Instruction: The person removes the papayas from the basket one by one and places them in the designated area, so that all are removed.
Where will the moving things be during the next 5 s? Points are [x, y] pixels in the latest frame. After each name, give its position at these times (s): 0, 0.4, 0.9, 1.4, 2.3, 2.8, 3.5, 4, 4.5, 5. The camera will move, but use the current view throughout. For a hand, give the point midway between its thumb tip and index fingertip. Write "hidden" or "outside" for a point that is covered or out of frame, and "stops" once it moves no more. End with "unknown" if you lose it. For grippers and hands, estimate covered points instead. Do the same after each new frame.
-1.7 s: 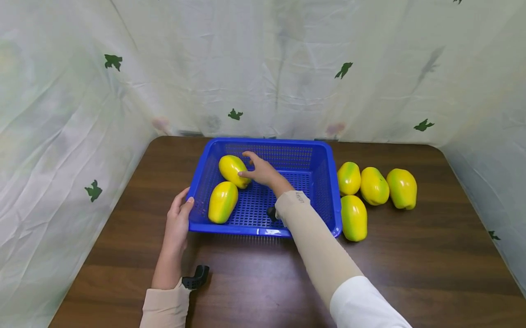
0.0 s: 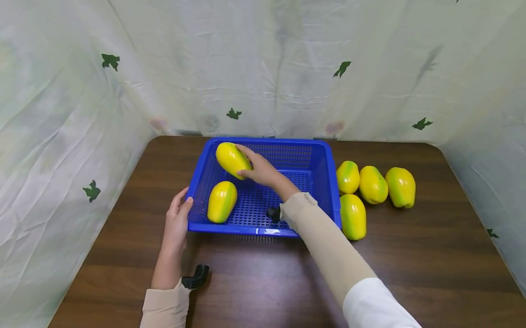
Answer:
yellow-green papaya: [233, 160] [241, 153] [250, 146] [263, 144] [306, 155] [335, 172] [370, 202] [382, 219] [374, 223] [366, 220]
right hand: [228, 158] [237, 152] [248, 147] [262, 145] [310, 159] [338, 177] [371, 207] [381, 222] [373, 224] [381, 215]

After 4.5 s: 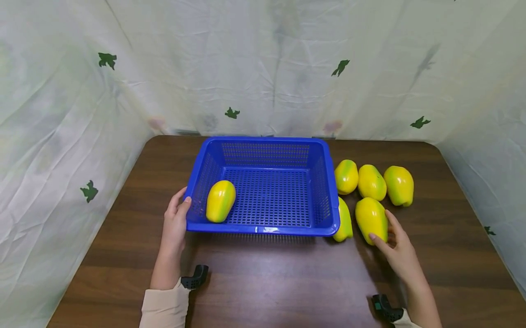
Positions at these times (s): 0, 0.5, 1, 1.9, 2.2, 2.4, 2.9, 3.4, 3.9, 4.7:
yellow-green papaya: [372, 220] [361, 216] stops
right hand: [371, 221] [379, 212] [370, 191] [307, 155] [283, 150] [270, 152] [240, 165] [222, 180] [217, 189] [220, 197]

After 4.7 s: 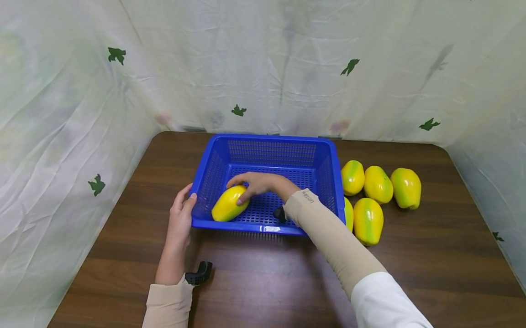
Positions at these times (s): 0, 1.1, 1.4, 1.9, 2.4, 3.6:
yellow-green papaya: [230, 203] [238, 169] [245, 161] [274, 147] [313, 156] [396, 202]
right hand: [225, 194] [238, 165] [247, 157] [280, 148] [320, 160] [397, 210]

